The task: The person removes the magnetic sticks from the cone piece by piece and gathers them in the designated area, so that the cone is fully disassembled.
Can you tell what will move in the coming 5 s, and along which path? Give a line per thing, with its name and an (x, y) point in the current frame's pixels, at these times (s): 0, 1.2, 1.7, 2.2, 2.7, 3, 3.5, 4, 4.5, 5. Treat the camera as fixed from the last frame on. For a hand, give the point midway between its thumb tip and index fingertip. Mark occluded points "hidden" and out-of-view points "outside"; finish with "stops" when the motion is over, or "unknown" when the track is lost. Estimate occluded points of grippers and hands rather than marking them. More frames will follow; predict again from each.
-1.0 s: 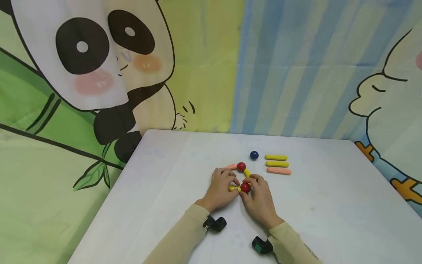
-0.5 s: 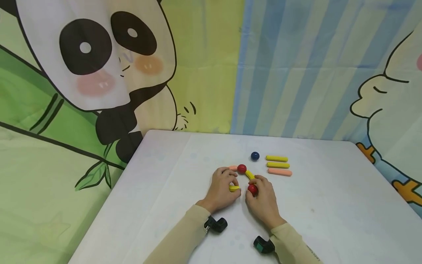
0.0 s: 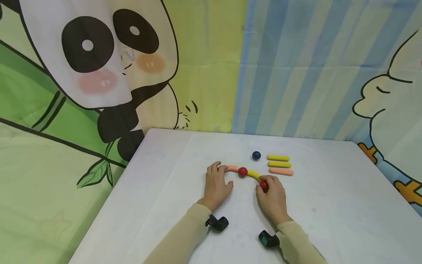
red magnetic ball: (264, 186) (265, 188) (252, 191) (252, 190) (253, 189) (261, 182) (259, 174) (247, 162) (245, 159) (243, 156)
red magnetic ball: (243, 172) (244, 173) (231, 180) (229, 181) stops
dark blue magnetic ball: hidden (221, 171) (204, 175) (202, 174) stops
curved yellow magnetic stick: (254, 175) (254, 176) (241, 181) (239, 181) stops
curved pink magnetic stick: (231, 168) (233, 168) (212, 172) (209, 171) stops
left hand: (228, 175) (220, 171) (236, 179) (233, 179) stops
right hand: (258, 183) (258, 183) (244, 189) (246, 188) (248, 187) (257, 180) (257, 174) (243, 162) (241, 159) (241, 155)

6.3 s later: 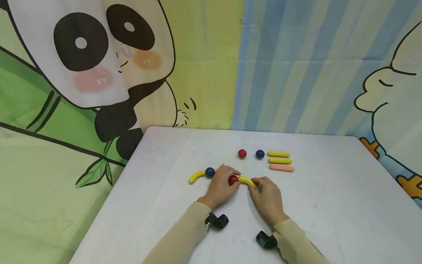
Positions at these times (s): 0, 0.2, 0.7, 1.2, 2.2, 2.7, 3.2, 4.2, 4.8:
red magnetic ball: (233, 180) (232, 178) (231, 178) (232, 178) (236, 182) (242, 187) (245, 188) (250, 186) (253, 181)
dark blue magnetic ball: (210, 172) (208, 172) (208, 172) (208, 172) (213, 173) (219, 175) (220, 173) hidden hidden
curved yellow magnetic stick: (247, 180) (253, 180) (273, 175) (283, 175) stops
curved yellow magnetic stick: (196, 175) (195, 176) (195, 176) (195, 176) (200, 176) (206, 175) (209, 175) (206, 180) (204, 180)
right hand: (249, 184) (256, 182) (276, 176) (288, 176) (252, 184) (245, 190) (243, 189) (246, 186) (249, 181)

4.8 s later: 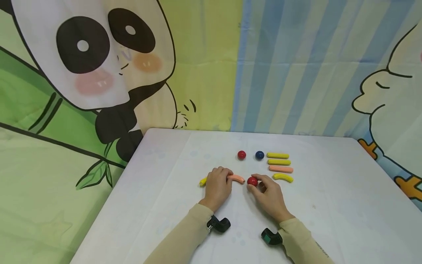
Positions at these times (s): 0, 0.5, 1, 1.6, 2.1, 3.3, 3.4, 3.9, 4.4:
red magnetic ball: (253, 182) (249, 170) (248, 165) (245, 163) stops
curved pink magnetic stick: (237, 178) (237, 181) (237, 181) (236, 182) (237, 182) (244, 184) (246, 184) (252, 183) (265, 180)
curved yellow magnetic stick: (204, 181) (203, 181) (203, 181) (204, 181) (204, 181) (212, 181) (213, 182) hidden hidden
left hand: (231, 177) (230, 179) (230, 180) (230, 180) (231, 180) (239, 181) (241, 181) (240, 182) (238, 180)
right hand: (249, 182) (247, 169) (246, 165) (243, 163) (246, 177) (247, 188) (248, 187) (256, 185) (268, 180)

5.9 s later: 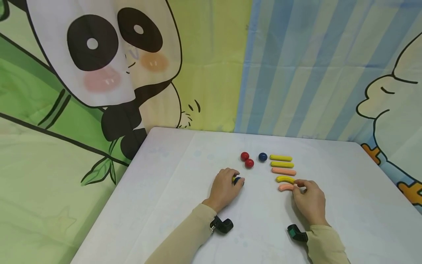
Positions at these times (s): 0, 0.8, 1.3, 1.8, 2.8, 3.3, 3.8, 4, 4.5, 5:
dark blue magnetic ball: (236, 180) (251, 192) (255, 191) (256, 191) (262, 179) (254, 171) (243, 172) (239, 170) (235, 168) (232, 168)
curved yellow magnetic stick: (233, 179) (243, 186) (243, 185) (244, 185) (244, 185) (244, 184) (244, 184) (241, 184) (236, 184) (243, 184)
right hand: (295, 186) (251, 194) (254, 192) (254, 192) (260, 180) (261, 170) (247, 170) (240, 169) (234, 168) (240, 170)

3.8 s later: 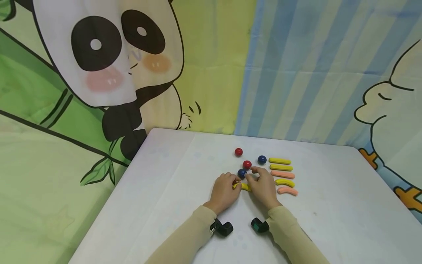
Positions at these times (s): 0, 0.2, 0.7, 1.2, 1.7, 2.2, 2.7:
dark blue magnetic ball: (242, 174) (238, 172) (234, 170) stops
curved yellow magnetic stick: (243, 186) (240, 186) (235, 186) (242, 187) (244, 186) (264, 194) (286, 197)
right hand: (247, 173) (239, 171) (233, 170) (239, 172) (246, 189) (268, 195) (290, 198)

